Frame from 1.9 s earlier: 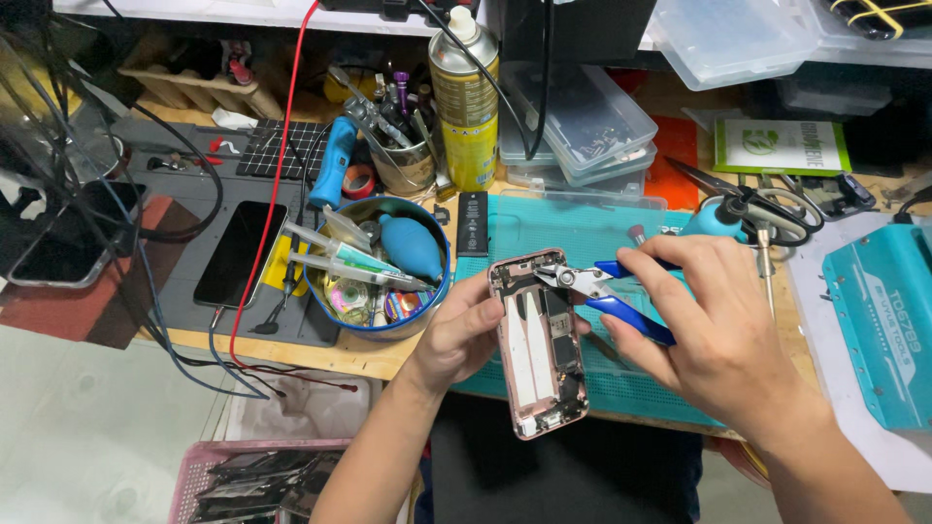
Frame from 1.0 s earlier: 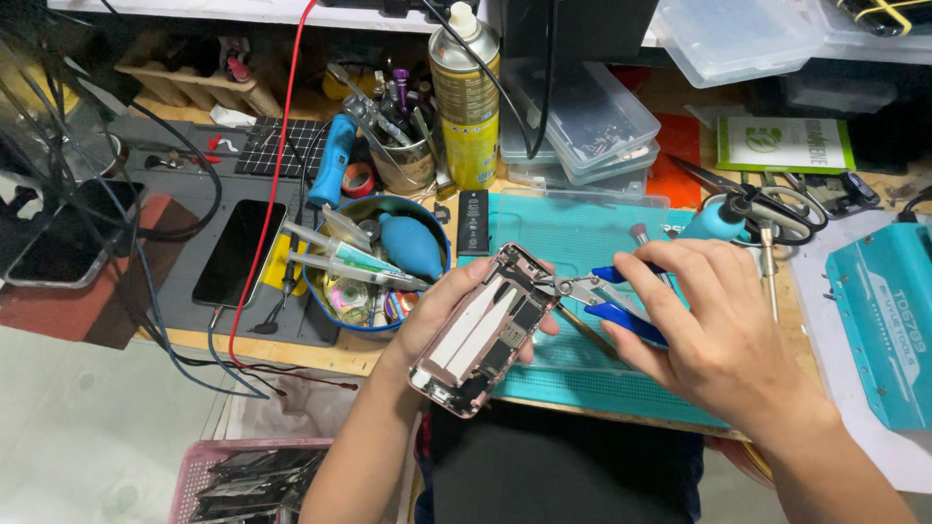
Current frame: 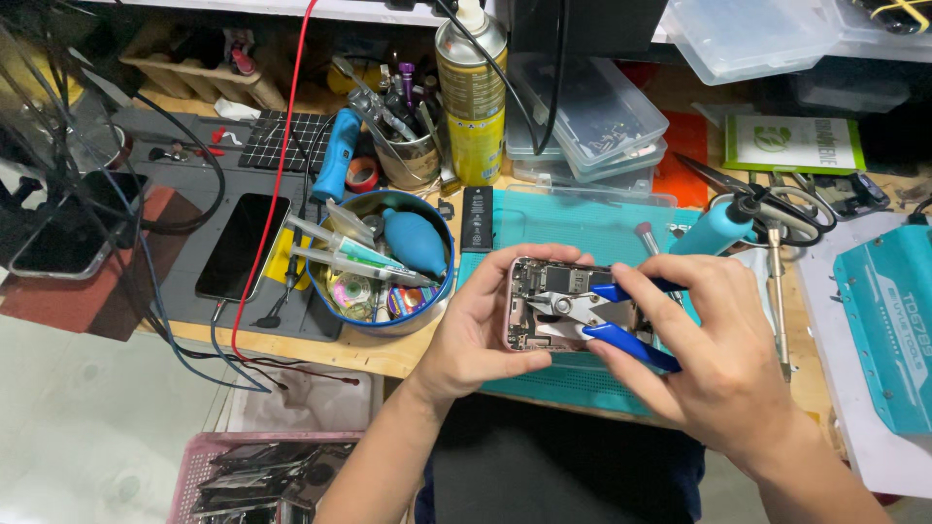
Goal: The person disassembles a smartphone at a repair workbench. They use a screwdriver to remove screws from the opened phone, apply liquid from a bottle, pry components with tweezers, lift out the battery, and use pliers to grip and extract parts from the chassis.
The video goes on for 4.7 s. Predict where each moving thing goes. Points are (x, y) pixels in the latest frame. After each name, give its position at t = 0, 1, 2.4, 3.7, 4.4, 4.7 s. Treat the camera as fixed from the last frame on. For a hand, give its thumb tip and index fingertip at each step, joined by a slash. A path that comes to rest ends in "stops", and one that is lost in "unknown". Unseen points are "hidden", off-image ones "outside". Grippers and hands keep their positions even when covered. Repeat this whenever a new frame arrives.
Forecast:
opened rose-gold smartphone chassis: (577, 307) (577, 312) (523, 346) (580, 285) stops
blue-handled cutting pliers: (597, 314) (601, 309) (615, 292) (595, 304) stops
left hand: (547, 361)/(552, 251) (542, 358)/(560, 245) (494, 289)/(558, 281) (561, 348)/(538, 245) stops
right hand: (605, 344)/(621, 271) (608, 332)/(623, 269) (621, 320)/(637, 255) (600, 333)/(614, 266) stops

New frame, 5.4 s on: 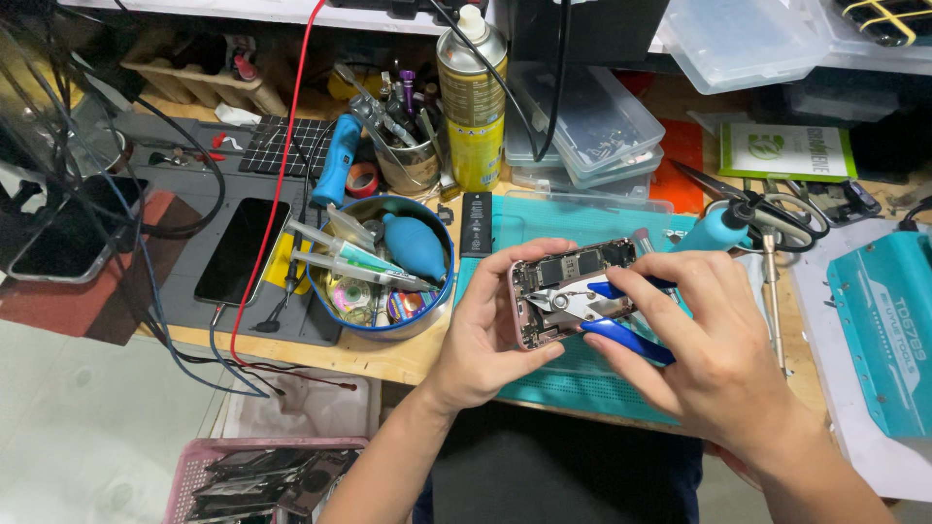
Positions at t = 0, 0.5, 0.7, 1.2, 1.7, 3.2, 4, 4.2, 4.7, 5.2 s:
opened rose-gold smartphone chassis: (581, 290) (581, 291) (581, 291) (569, 325) (554, 355) (587, 277) (554, 283) (556, 287) (558, 305) (558, 309)
blue-handled cutting pliers: (596, 309) (595, 308) (595, 308) (600, 308) (605, 307) (710, 269) (741, 279) (752, 279) (778, 290) (778, 290)
left hand: (559, 352)/(540, 248) (559, 351)/(539, 247) (558, 352)/(540, 246) (534, 355)/(554, 251) (507, 339)/(564, 268) (621, 306)/(599, 229) (538, 222)/(592, 237) (537, 223)/(601, 233) (535, 247)/(588, 256) (544, 255)/(576, 290)
right hand: (601, 340)/(618, 274) (600, 339)/(615, 273) (599, 339)/(616, 274) (607, 339)/(621, 274) (607, 332)/(625, 272) (698, 287)/(719, 250) (705, 288)/(760, 253) (709, 272)/(747, 236) (597, 263)/(602, 247) (587, 265)/(594, 254)

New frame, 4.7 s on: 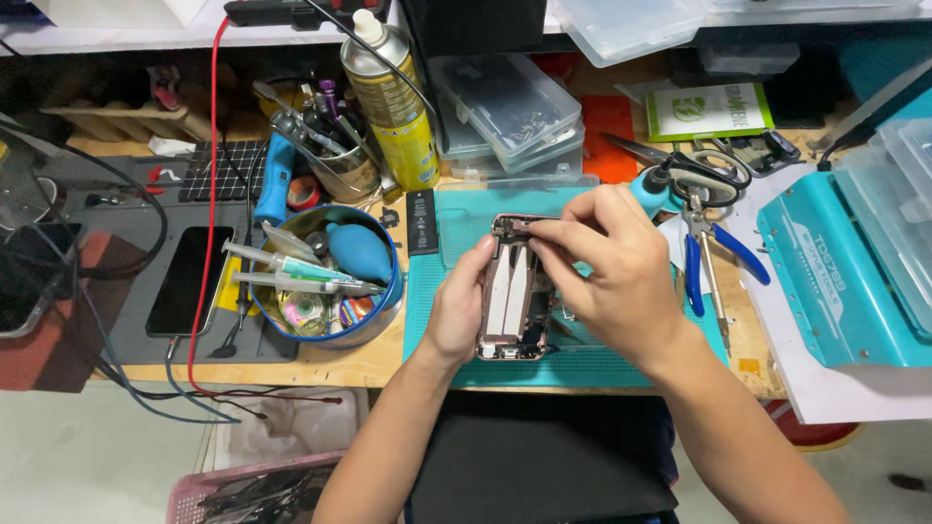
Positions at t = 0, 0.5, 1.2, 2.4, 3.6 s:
opened rose-gold smartphone chassis: (515, 288) (516, 292) (502, 275) (513, 301) (472, 255)
left hand: (485, 236)/(537, 237) (495, 242)/(531, 272) (514, 262)/(520, 227) (460, 309)/(454, 274) (406, 271)/(417, 239)
right hand: (538, 242)/(538, 226) (531, 245)/(533, 234) (549, 237)/(555, 216) (550, 283)/(538, 263) (596, 266)/(613, 257)

